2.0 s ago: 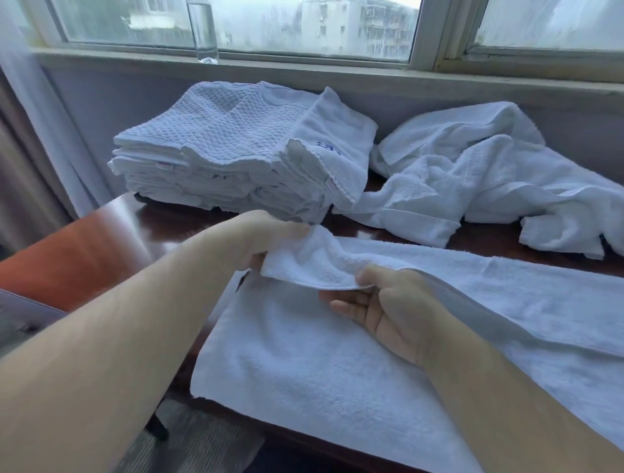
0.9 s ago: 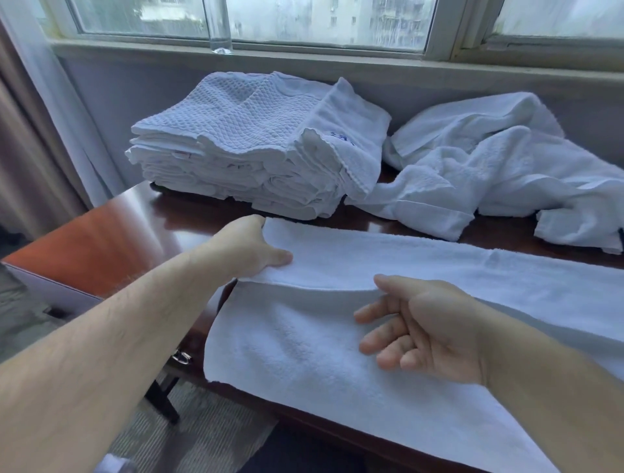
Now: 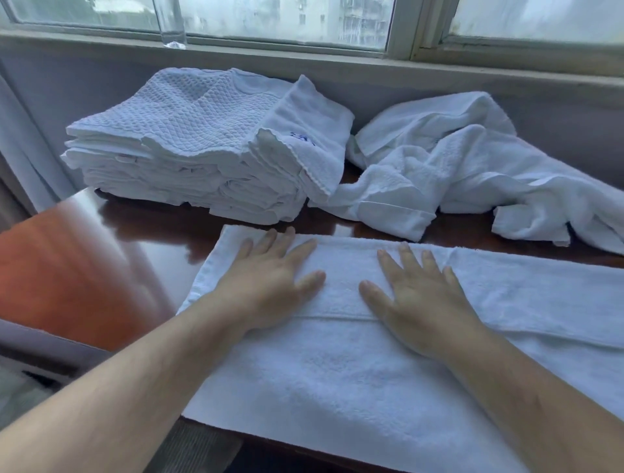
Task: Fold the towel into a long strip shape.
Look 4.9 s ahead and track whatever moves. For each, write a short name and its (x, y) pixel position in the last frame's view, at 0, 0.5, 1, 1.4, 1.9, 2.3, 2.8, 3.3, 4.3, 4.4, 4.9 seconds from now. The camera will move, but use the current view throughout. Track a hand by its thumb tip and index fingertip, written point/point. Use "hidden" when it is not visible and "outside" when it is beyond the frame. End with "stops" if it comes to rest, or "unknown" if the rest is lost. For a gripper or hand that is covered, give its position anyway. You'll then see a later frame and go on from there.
white towel with red flower logo: (458, 351) (468, 353) (481, 355) (470, 356) (469, 346) (460, 327) (507, 300) (549, 316) (482, 293) (475, 291) (465, 290)
left hand: (320, 272)/(314, 235) (380, 269)/(374, 235) (501, 288)/(498, 256) (600, 322)/(570, 278) (556, 313)/(554, 286) outside outside outside/(611, 274) (438, 274)/(418, 256) (378, 283)/(367, 261) (250, 333)/(288, 267)
right hand: (366, 280)/(380, 245) (409, 274)/(419, 242) (515, 279)/(516, 253) outside outside outside outside outside (495, 280)/(499, 260) (445, 276)/(449, 255) (350, 276)/(352, 268)

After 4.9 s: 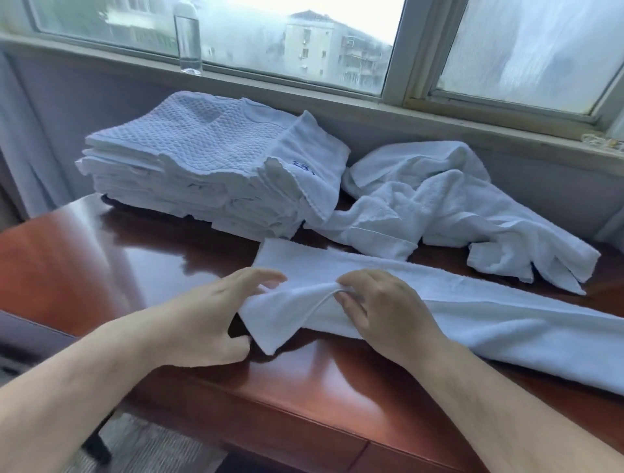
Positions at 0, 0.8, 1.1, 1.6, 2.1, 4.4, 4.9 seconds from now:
white towel with red flower logo: (439, 312) (377, 294) (377, 300) (389, 309) (406, 305) (402, 302) (419, 307)
left hand: (245, 341)/(286, 282) (271, 240)/(252, 258) (265, 237)/(254, 247) (308, 251)/(315, 242) (321, 271)/(322, 246) (521, 345)/(513, 308) (446, 224)/(443, 260)
right hand: (340, 295)/(343, 288) (343, 235)/(352, 247) (348, 246)/(364, 260) (355, 257)/(359, 262) (403, 309)/(389, 282) outside (452, 320)/(442, 285)

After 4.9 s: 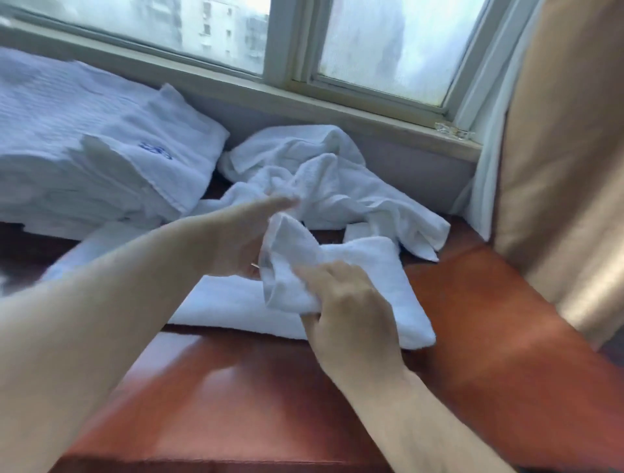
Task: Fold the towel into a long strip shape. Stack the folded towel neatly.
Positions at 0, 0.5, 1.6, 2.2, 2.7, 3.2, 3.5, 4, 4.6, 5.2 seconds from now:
white towel with red flower logo: (273, 297) (250, 271) (222, 285) (238, 284) (241, 280) (251, 278) (224, 313) (236, 311) (209, 289) (16, 127)
left hand: (301, 207)/(306, 244) (150, 226)/(161, 211) (190, 243)/(204, 227) (202, 268)/(200, 237) (204, 272)/(202, 239) (283, 244)/(281, 230) (256, 242)/(245, 248) (234, 222)/(241, 234) (187, 228)/(206, 229) outside
right hand: (307, 305)/(295, 271) (192, 305)/(186, 294) (234, 259)/(228, 250) (299, 255)/(310, 237) (300, 253)/(298, 239) (332, 233)/(341, 210) (318, 250)/(333, 276) (289, 241)/(286, 258) (245, 219)/(242, 214) outside

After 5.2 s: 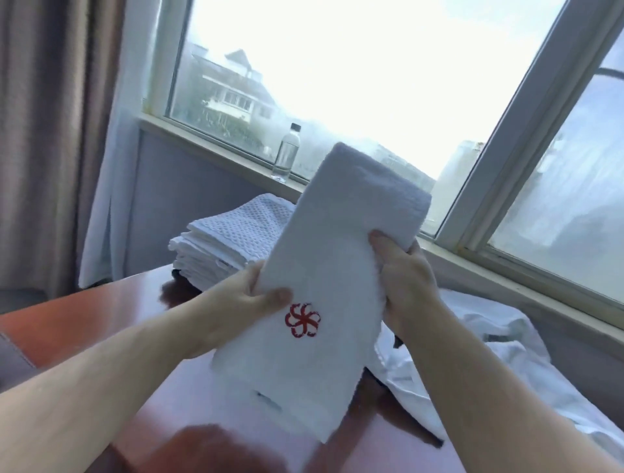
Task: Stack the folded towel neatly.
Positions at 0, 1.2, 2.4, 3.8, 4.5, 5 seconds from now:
white towel with red flower logo: (327, 288) (253, 237) (256, 230) (260, 197) stops
white towel with red flower logo: (507, 375) hidden hidden (501, 376) (509, 444) (511, 456)
left hand: (295, 294)/(292, 271) (226, 208)/(215, 209) (261, 230)/(252, 217) (451, 421)/(456, 374) (501, 420)/(479, 404) (456, 432)/(477, 446)
right hand: (369, 234)/(373, 225) (283, 212)/(291, 222) (311, 226)/(313, 238) (532, 430)/(525, 433) (534, 450)/(517, 426) unknown

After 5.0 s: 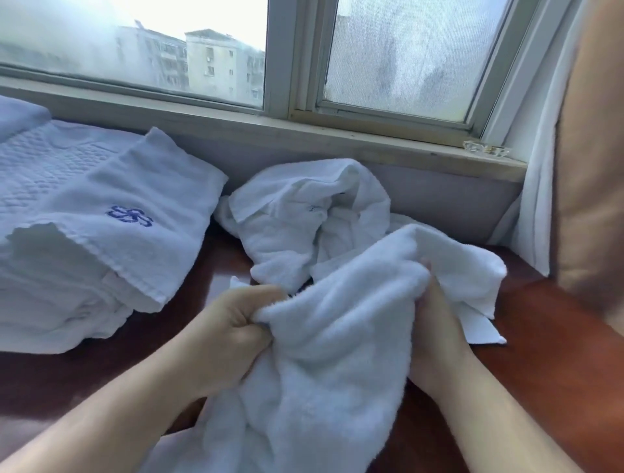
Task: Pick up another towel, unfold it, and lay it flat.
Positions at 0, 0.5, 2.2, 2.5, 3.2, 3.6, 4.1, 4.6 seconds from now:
white towel with red flower logo: (336, 327) (339, 342) (324, 391) outside outside outside outside hidden
left hand: (268, 335)/(293, 339) (264, 301)/(290, 294) unknown

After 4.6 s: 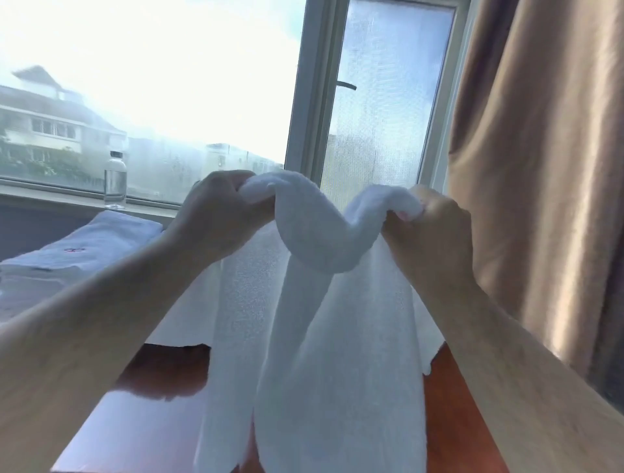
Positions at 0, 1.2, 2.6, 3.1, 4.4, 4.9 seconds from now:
white towel with red flower logo: (317, 322) (303, 409) (295, 412) (310, 427) (325, 434) (337, 406)
left hand: (283, 195)/(265, 210) (307, 382)/(307, 357) (357, 380)/(355, 355) (356, 379)/(355, 355) (333, 388)/(336, 363) (202, 364)/(214, 357)
right hand: (385, 201)/(414, 228) (393, 388)/(403, 375) (384, 389)/(379, 375) (439, 345)/(433, 351) (391, 383)/(400, 368) (253, 366)/(247, 356)

